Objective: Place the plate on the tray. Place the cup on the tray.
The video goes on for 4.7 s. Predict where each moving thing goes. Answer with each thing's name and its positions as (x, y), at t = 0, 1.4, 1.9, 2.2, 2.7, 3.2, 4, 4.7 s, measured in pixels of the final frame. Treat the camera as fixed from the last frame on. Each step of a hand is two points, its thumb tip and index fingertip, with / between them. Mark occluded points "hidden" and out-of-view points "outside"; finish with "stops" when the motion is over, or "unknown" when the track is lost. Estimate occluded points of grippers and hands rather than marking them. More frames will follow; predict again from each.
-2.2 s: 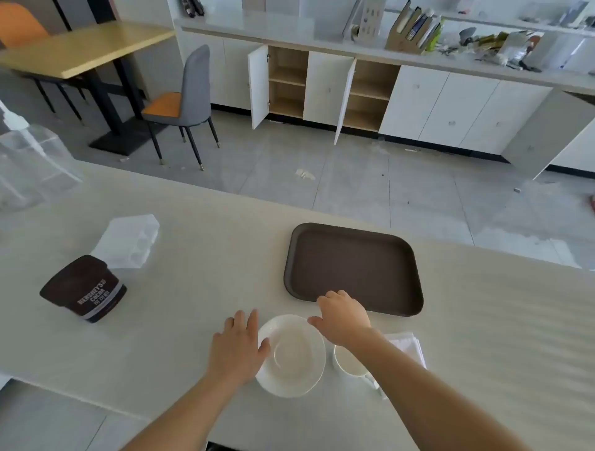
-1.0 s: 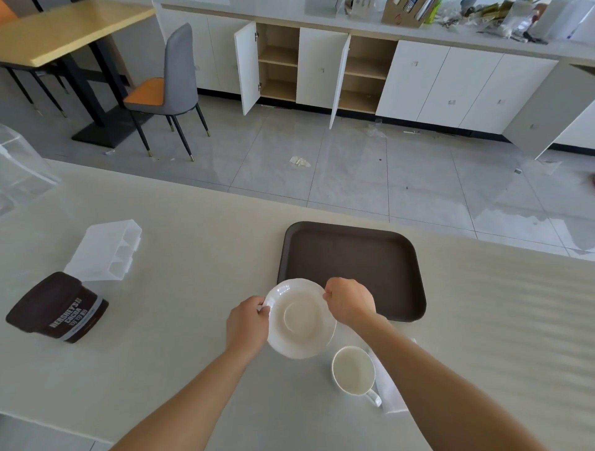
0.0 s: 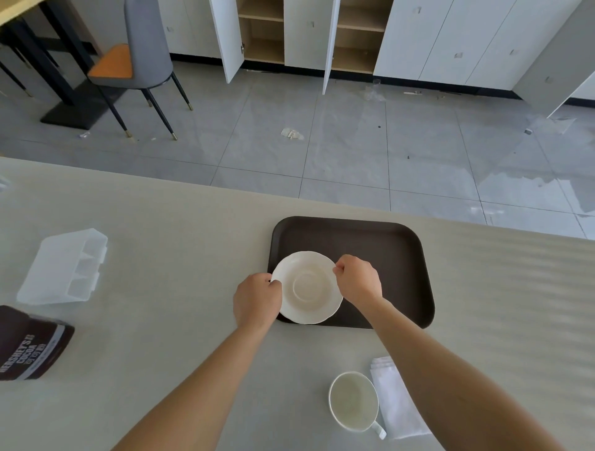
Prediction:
white cup: (354, 402) (354, 402) (356, 385) (368, 340) (374, 288) (369, 285) (368, 280) (368, 280)
left hand: (267, 294)/(263, 291) (260, 330)/(245, 305) (257, 327)/(244, 304) stops
right hand: (344, 268)/(338, 273) (371, 438)/(374, 423) (381, 411)/(384, 417) (390, 369)/(390, 372) (387, 307)/(387, 324) (378, 301)/(380, 316) (394, 313)/(400, 307) (417, 383)/(446, 371)

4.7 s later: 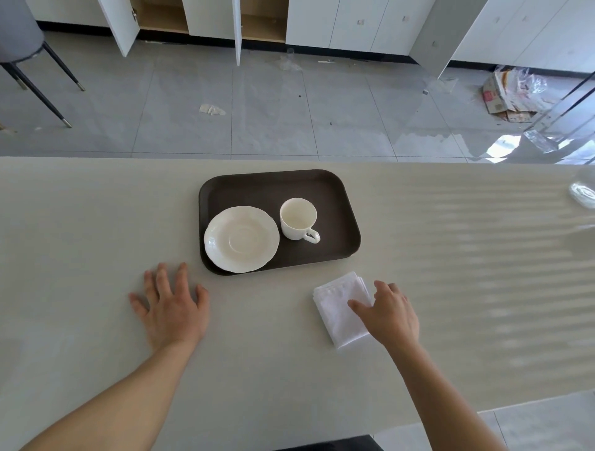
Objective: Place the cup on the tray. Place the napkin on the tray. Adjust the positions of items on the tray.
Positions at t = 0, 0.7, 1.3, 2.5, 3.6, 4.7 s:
white plate: (242, 239) (242, 239) (242, 239) (242, 239) (243, 240) (238, 215)
folded white napkin: (343, 309) (342, 313) (360, 264) (340, 219) (329, 230) (329, 230)
right hand: (353, 298)/(375, 284) (346, 310)/(366, 309) (365, 257)/(380, 248) (354, 214)/(357, 201) (246, 204)/(246, 199) (253, 179)/(247, 185)

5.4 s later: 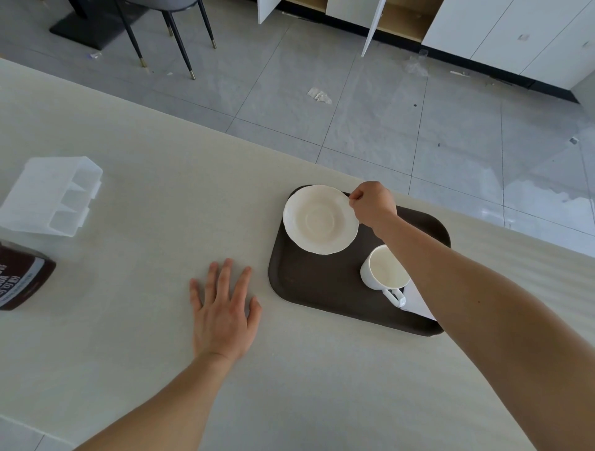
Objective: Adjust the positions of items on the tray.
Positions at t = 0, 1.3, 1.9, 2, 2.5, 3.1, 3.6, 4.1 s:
white cup: (385, 269) (385, 269) (385, 269) (385, 269) (385, 269) (385, 269) (385, 262) (383, 240)
right hand: (364, 202)/(352, 203) (363, 211)/(357, 212) (362, 216)/(353, 216) (361, 215)/(354, 215) (372, 210)/(371, 213) (403, 290)/(405, 300) (396, 280)/(398, 295) (391, 257)/(390, 272)

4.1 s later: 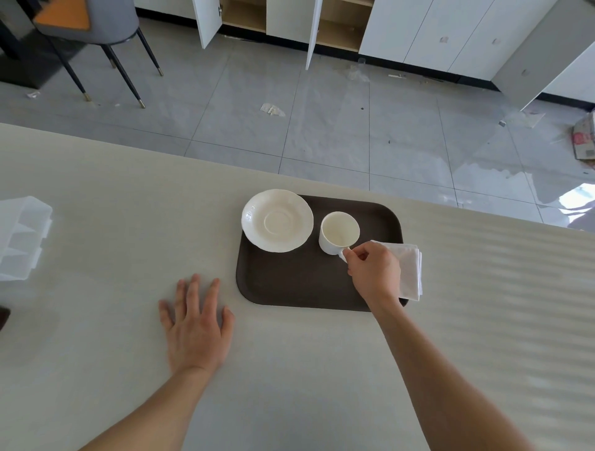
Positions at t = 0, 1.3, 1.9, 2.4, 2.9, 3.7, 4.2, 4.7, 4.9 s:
white cup: (339, 232) (336, 222) stops
left hand: (221, 311)/(212, 285) (221, 311)/(212, 285) (222, 311)/(212, 284) (221, 311)/(211, 284) (221, 311)/(211, 285) (222, 312)/(212, 285) (223, 312)/(213, 286) (296, 308)/(300, 295) (354, 303)/(357, 286)
right hand: (346, 246)/(349, 260) (336, 236)/(338, 249) (334, 235)/(338, 248) (334, 235)/(338, 247) (341, 237)/(343, 248) (416, 272)/(421, 268) (409, 270)/(414, 263) (395, 273)/(400, 261) (397, 278)/(400, 266)

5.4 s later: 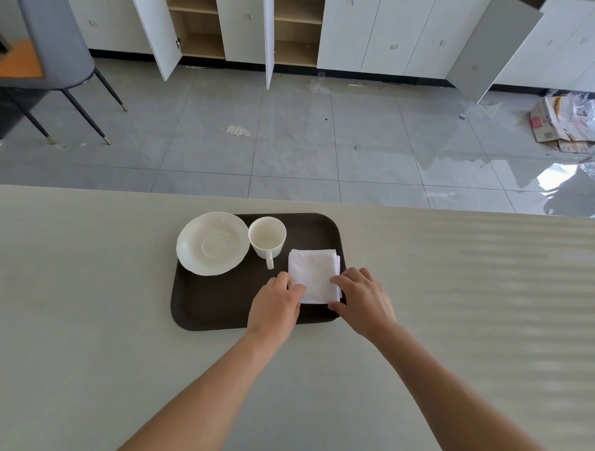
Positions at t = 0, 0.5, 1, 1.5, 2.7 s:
folded white napkin: (314, 276) (314, 265) (312, 251) (310, 241) (314, 238)
left hand: (293, 299)/(298, 291) (287, 302)/(295, 298) (292, 297)/(298, 287) (296, 279)/(300, 267) (325, 258)/(312, 227)
right hand: (330, 303)/(332, 278) (332, 289)/(333, 271) (331, 275)/(332, 259) (328, 264)/(331, 251) (327, 245)/(329, 222)

